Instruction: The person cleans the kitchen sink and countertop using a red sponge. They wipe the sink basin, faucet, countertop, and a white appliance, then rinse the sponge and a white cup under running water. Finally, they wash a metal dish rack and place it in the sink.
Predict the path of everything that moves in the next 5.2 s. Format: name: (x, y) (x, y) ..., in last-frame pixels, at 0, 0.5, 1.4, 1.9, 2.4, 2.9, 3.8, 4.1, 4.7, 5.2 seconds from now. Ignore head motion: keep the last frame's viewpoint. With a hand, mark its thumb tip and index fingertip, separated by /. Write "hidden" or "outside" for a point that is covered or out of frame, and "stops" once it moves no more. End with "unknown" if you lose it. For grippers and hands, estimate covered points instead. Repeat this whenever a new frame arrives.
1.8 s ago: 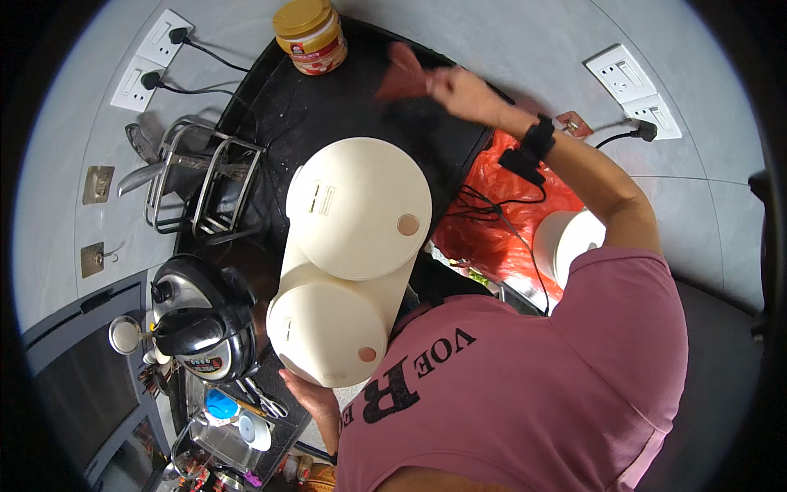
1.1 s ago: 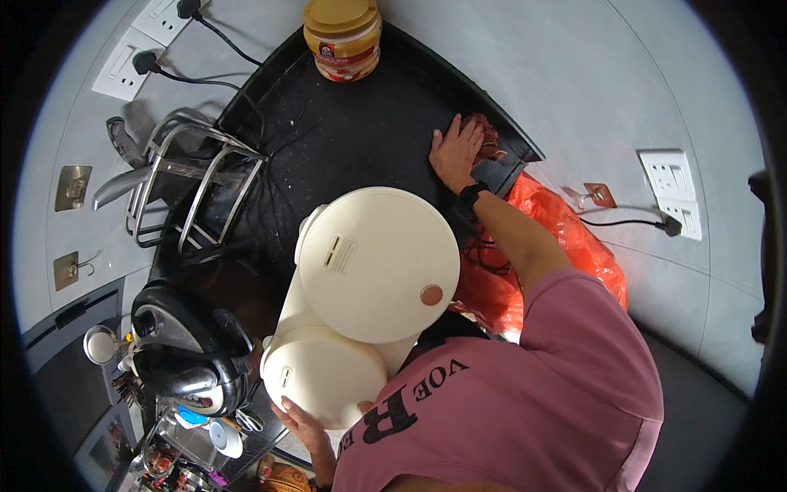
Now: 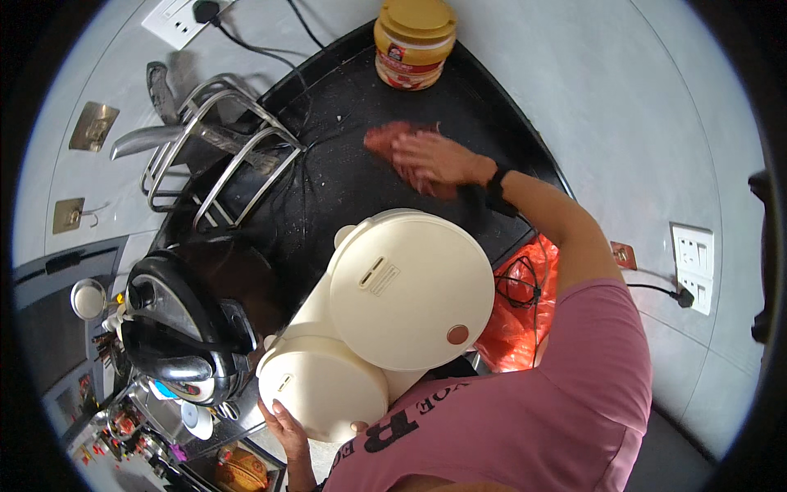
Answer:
red cleaning cloth: (396, 145) (381, 143) (385, 160) (385, 160) (393, 109) (416, 64) (303, 111) (316, 92) (318, 167) (287, 244)
yellow-lidded oats jar: (413, 43) (413, 43) (489, 142) (536, 153) stops
left hand: (272, 407)/(263, 391) (274, 399)/(269, 383) (279, 394)/(273, 375) (278, 394)/(271, 376) (278, 402)/(271, 387) (283, 408)/(275, 392) (279, 406)/(271, 387) (284, 406)/(273, 389) (284, 399)/(275, 381) (285, 397)/(276, 379)
right hand: (419, 172)/(398, 155) (400, 177)/(381, 156) (498, 153)/(503, 95) (395, 125)/(381, 105) (390, 98)/(392, 77) (377, 51)/(392, 37) (331, 124)/(321, 116) (331, 95)/(321, 87) (352, 179)/(325, 168) (312, 232)/(291, 253)

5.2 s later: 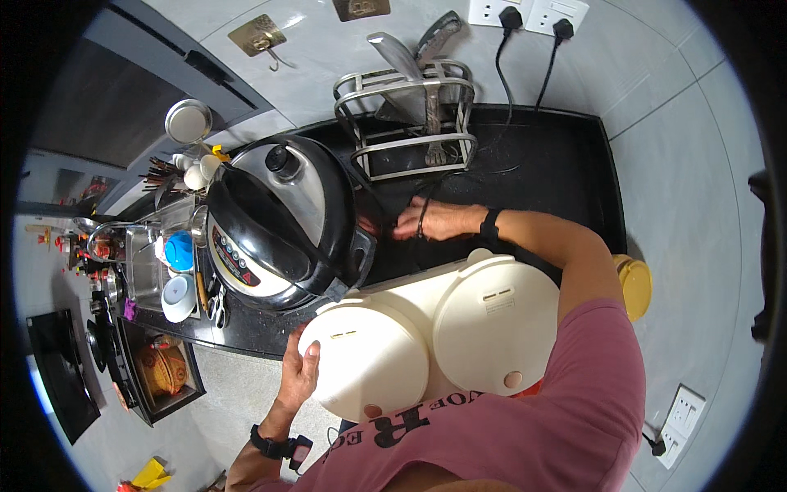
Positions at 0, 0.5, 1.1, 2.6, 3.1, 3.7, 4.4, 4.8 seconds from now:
red cleaning cloth: (403, 226) (466, 232) (438, 122) (412, 168) (463, 158) (496, 161) (517, 121) (498, 128)
metal knife rack: (406, 121) (406, 121) (406, 121) (421, 132) (423, 135) (430, 135) (438, 138) (436, 142)
cleaver with dark handle: (421, 64) (421, 64) (421, 64) (453, 57) (454, 57) (456, 55) (459, 54) (467, 49)
cleaver with steel handle: (405, 79) (405, 79) (405, 79) (429, 86) (434, 87) (436, 91) (438, 90) (447, 87)
right hand: (426, 233)/(397, 236) (477, 232)/(473, 236) (458, 113)/(439, 96) (422, 166)/(408, 150) (474, 154)/(460, 136) (514, 141)/(512, 130) (490, 83)/(469, 59) (484, 79)/(483, 70)

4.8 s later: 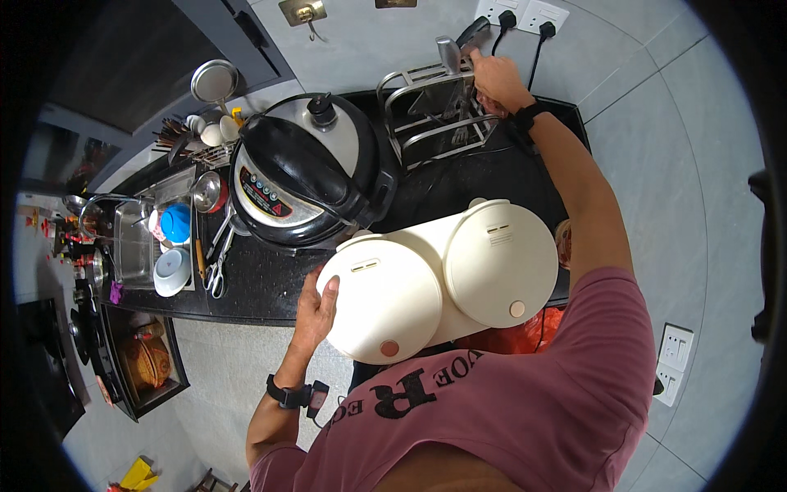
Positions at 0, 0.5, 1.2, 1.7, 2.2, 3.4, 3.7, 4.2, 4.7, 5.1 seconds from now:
red cleaning cloth: (491, 105) (513, 82) (644, 72) (548, 82) (114, 243) (142, 255) (150, 257) (151, 271) (144, 271) (130, 241)
metal knife rack: (437, 117) (440, 73) (533, 44) (359, 89) (122, 273) (129, 243) (140, 243) (132, 254) stops
cleaver with dark handle: (467, 42) hidden hidden outside (92, 219) hidden hidden hidden (126, 243) (125, 247)
cleaver with steel handle: (449, 71) (453, 55) (549, 25) outside (98, 236) (122, 236) (131, 233) (127, 251) (130, 242) hidden
left hand: (335, 279)/(325, 270) (336, 278)/(325, 266) (306, 298)/(299, 270) (236, 381)/(228, 359) (198, 414)/(192, 404) (126, 338)/(126, 331) (113, 310)/(114, 301) (119, 244)/(120, 231) (128, 252)/(130, 244) (130, 260)/(132, 258)
right hand: (480, 67)/(479, 60) (517, 41)/(516, 26) outside unknown

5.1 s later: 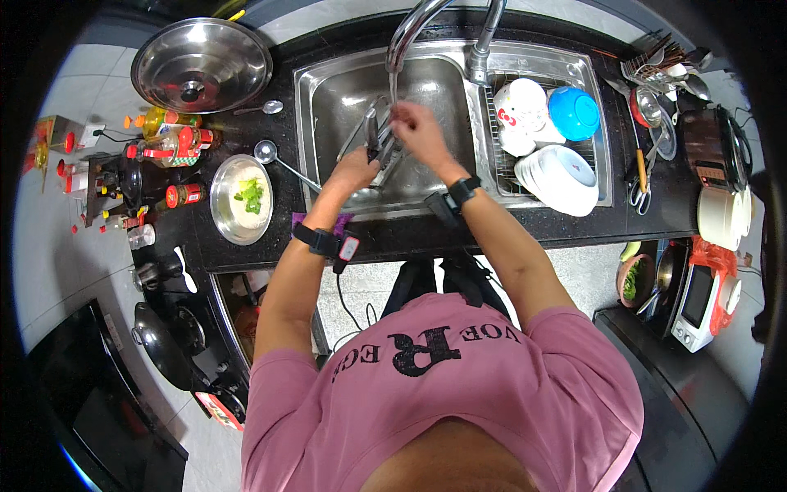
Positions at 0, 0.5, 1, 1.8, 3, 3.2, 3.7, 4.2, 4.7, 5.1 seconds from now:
red cleaning cloth: (398, 121) (423, 96) (415, 112) (429, 146) (402, 148) (398, 159) (407, 155) (446, 122) (366, 161) (395, 155)
metal knife rack: (375, 145) (381, 132) (376, 139) (380, 143) (370, 142) (361, 144) (375, 142) (394, 123) stops
cleaver with dark handle: (373, 135) (377, 136) (375, 151) (384, 161) (352, 124) (340, 134) (357, 143) (358, 177) (356, 185) (345, 185)
cleaver with steel handle: hidden hidden hidden (407, 167) (364, 105) (350, 108) (358, 107) (371, 100) stops
left hand: (377, 162)/(366, 160) (378, 162)/(369, 158) (376, 175)/(368, 171) (405, 196)/(400, 180) (355, 129)/(355, 137) (343, 137)/(344, 139) (355, 144)/(357, 143) (318, 225)/(333, 206) (350, 193)/(353, 199) (337, 202)/(350, 214)
right hand: (399, 125)/(399, 116) (413, 78)/(416, 77) (409, 100)/(409, 108) (423, 151)/(419, 142) (386, 151)/(396, 150) (390, 167)/(399, 159) (404, 164)/(411, 154) (435, 127)/(440, 117) (370, 173)/(363, 152) (392, 144)/(391, 139)

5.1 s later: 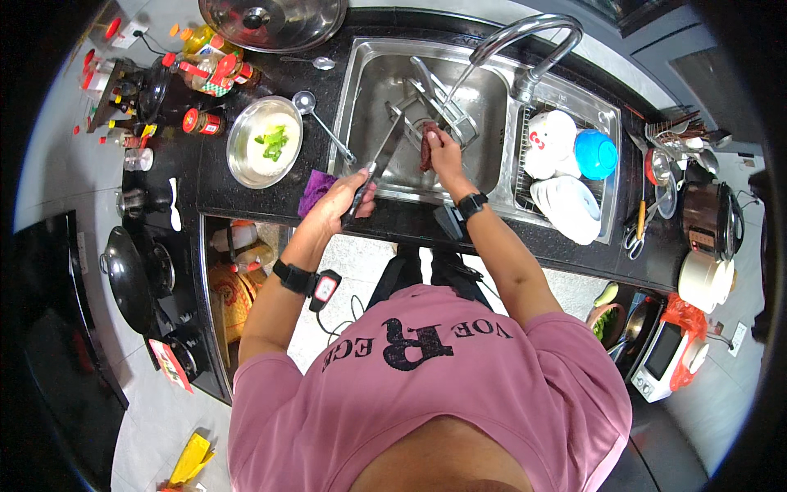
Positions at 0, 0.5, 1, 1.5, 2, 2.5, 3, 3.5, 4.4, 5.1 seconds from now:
red cleaning cloth: (428, 144) (402, 145) (422, 127) (431, 122) (421, 127) (449, 119) (445, 109) (433, 120) (452, 113) (470, 107)
metal knife rack: (438, 113) (438, 113) (438, 113) (438, 113) (438, 113) (438, 113) (438, 113) (438, 113) (426, 141) (440, 121)
cleaver with dark handle: (379, 155) (395, 157) (383, 170) (289, 234) (219, 195) (221, 176) stops
cleaver with steel handle: (427, 86) (427, 86) (427, 86) (427, 86) (427, 86) (427, 86) (427, 86) (420, 119) (412, 120) (433, 107)
left hand: (368, 168)/(376, 184) (398, 193)/(388, 190) (374, 219)/(363, 212) (315, 279)/(305, 282) (244, 212)/(236, 218) (244, 189)/(232, 196) (269, 167)/(255, 153) (410, 113)/(406, 106) (403, 130)/(403, 117) (415, 112)/(418, 104)
right hand: (429, 133)/(427, 129) (404, 160)/(399, 145) (423, 123)/(421, 119) (439, 107)/(428, 107) (415, 115)/(428, 123) (464, 98)/(463, 100) (449, 123)/(449, 109) (441, 139)/(439, 120) (453, 132)/(455, 105) (462, 117)/(474, 106)

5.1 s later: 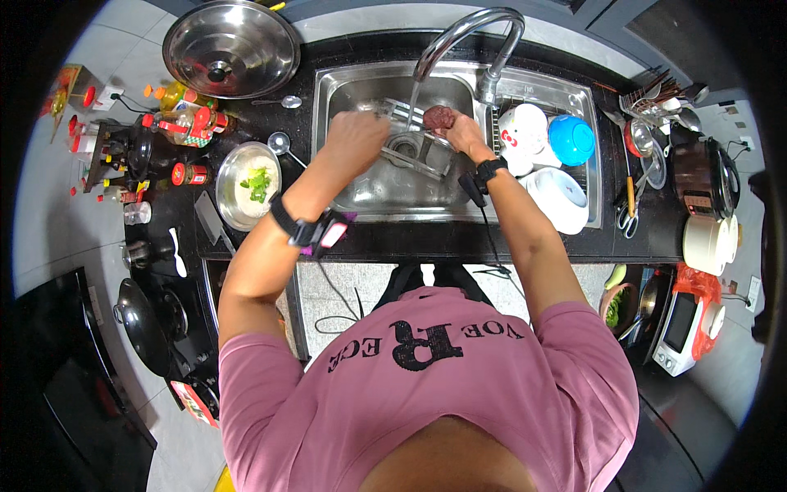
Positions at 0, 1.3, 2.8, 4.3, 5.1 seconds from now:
red cleaning cloth: (438, 118) (396, 160) (378, 160) (453, 183) (435, 174)
cleaver with steel handle: (393, 129) (352, 180) (364, 180) (199, 221) (203, 219)
left hand: (377, 137)/(380, 129) (335, 211)/(342, 207) (379, 214)/(378, 203) (213, 228)/(199, 232) (413, 150)/(406, 149)
right hand: (431, 130)/(442, 116) (400, 147)/(407, 140) (375, 150)/(379, 142) (450, 167)/(458, 166) (432, 161)/(439, 155)

